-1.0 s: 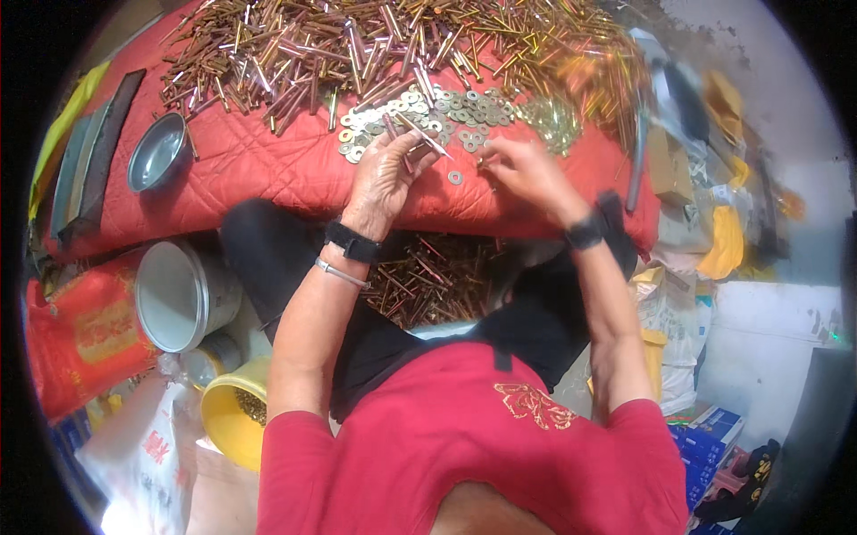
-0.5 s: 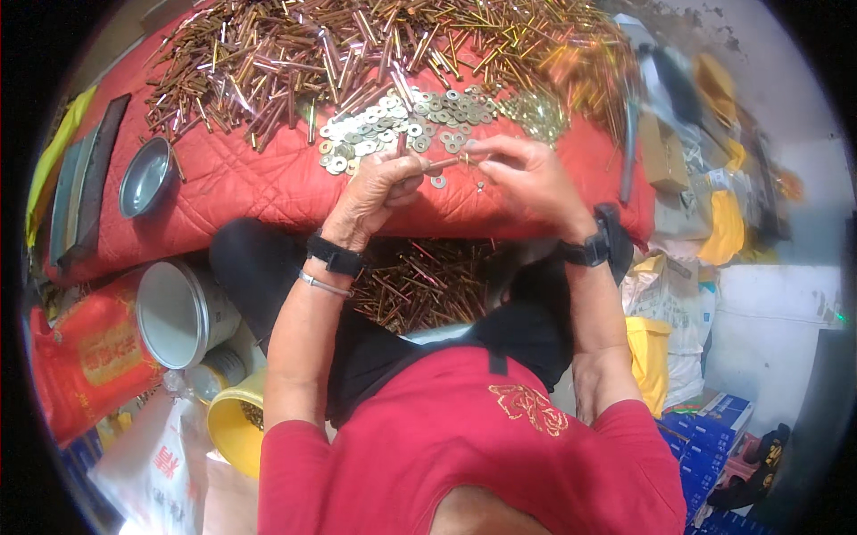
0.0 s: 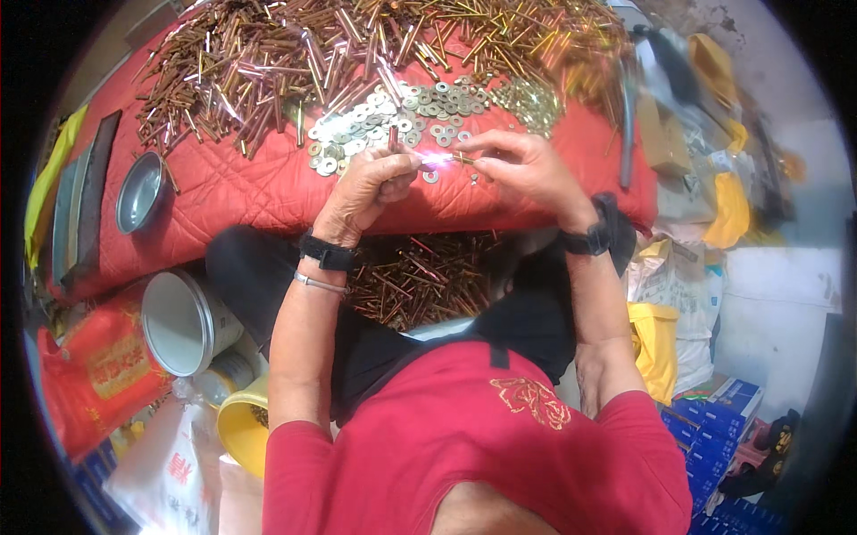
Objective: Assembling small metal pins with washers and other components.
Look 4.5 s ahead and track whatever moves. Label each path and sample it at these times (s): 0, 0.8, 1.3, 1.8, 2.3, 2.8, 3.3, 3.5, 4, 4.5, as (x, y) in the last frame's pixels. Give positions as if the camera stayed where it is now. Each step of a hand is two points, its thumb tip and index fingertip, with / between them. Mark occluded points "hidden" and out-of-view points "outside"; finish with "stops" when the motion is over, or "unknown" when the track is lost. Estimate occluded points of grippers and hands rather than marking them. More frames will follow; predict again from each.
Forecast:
copper-colored sleeved pin: hidden hidden (418, 136) (443, 155) (445, 157) (441, 158) stops
small bunch of copper-colored pins: (392, 139) (402, 166) (400, 176) (393, 153) stops
left hand: (414, 161)/(414, 162) (389, 138)/(405, 142) (407, 145)/(416, 141) (432, 161)/(437, 164) (434, 161)/(437, 164) (426, 161)/(431, 164) (425, 163)/(430, 166) stops
right hand: (478, 164)/(461, 150) (471, 111)/(467, 106) (507, 130)/(507, 123) (463, 140)/(456, 128) (467, 144)/(465, 158) (464, 138)/(454, 132) (458, 137)/(465, 153) (460, 137)/(465, 147) (453, 147)/(462, 150) (451, 153)/(459, 156)

